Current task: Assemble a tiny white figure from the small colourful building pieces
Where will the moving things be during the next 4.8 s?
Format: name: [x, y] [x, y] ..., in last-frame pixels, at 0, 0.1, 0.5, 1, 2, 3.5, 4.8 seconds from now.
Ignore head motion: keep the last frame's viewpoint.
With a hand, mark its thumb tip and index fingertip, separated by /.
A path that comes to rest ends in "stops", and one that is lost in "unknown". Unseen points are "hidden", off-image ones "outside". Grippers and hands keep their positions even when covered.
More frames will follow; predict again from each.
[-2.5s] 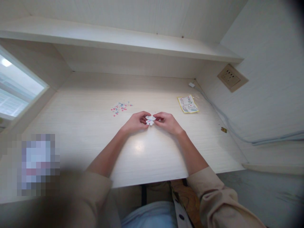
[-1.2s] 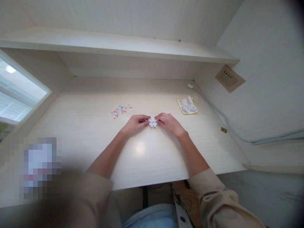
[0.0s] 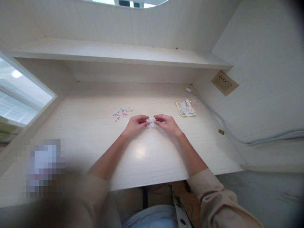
smartphone: [44, 165] [44, 165] [44, 165] [44, 165] [44, 165] [95, 150] [90, 148]
left hand: [150, 124]/[149, 119] [150, 123]/[149, 118] [149, 123]/[148, 118] [149, 123]/[149, 117] [119, 137]/[117, 128] [102, 155]/[88, 144] [135, 145]/[128, 129]
right hand: [155, 122]/[153, 118] [154, 122]/[153, 117] [153, 123]/[151, 119] [152, 123]/[150, 119] [155, 130]/[157, 117] [150, 136]/[150, 123] [148, 124]/[145, 117]

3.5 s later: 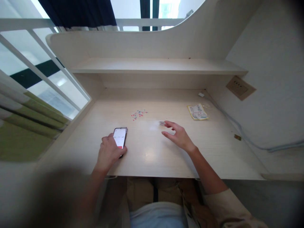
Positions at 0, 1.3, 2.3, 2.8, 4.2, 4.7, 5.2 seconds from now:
left hand: [124, 145]/[114, 135] [150, 139]/[145, 126] [140, 119]/[139, 115] [142, 114]/[142, 115] stops
right hand: [164, 132]/[164, 122] [162, 124]/[159, 118] [167, 125]/[167, 117] [169, 124]/[169, 116] [168, 126]/[167, 118] stops

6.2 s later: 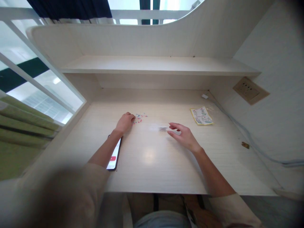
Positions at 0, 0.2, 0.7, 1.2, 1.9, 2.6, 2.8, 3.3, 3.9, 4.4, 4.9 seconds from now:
tiny building piece: hidden hidden hidden [134, 116] [153, 127] [153, 134] [153, 136] [137, 132] [125, 130] stops
left hand: [134, 118]/[136, 119] [133, 119]/[135, 120] [132, 120]/[134, 120] [134, 117]/[134, 116] [154, 128]/[152, 127] [154, 134]/[152, 132] [153, 136]/[151, 135] [137, 132]/[135, 130] [125, 130]/[125, 128] stops
right hand: [170, 132]/[169, 124] [169, 132]/[168, 124] [169, 133]/[168, 125] [169, 134]/[168, 127] [177, 138]/[176, 130] [175, 138]/[173, 131] [174, 138]/[172, 131] [155, 133]/[153, 127] [135, 119]/[137, 121] stops

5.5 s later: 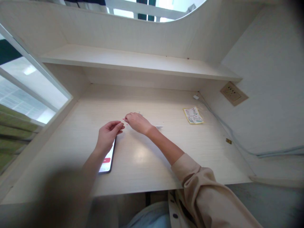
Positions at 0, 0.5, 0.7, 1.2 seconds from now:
tiny building piece: [123, 125] [144, 133] [151, 140] [157, 141]
tiny building piece: [125, 119] [145, 131] [152, 139] [159, 142]
left hand: [123, 125]/[122, 123] [144, 132]/[143, 132] [152, 139]/[150, 138] [160, 143]/[157, 141]
right hand: [125, 120]/[126, 120] [145, 133]/[145, 133] [153, 141]/[151, 141] [160, 145]/[157, 142]

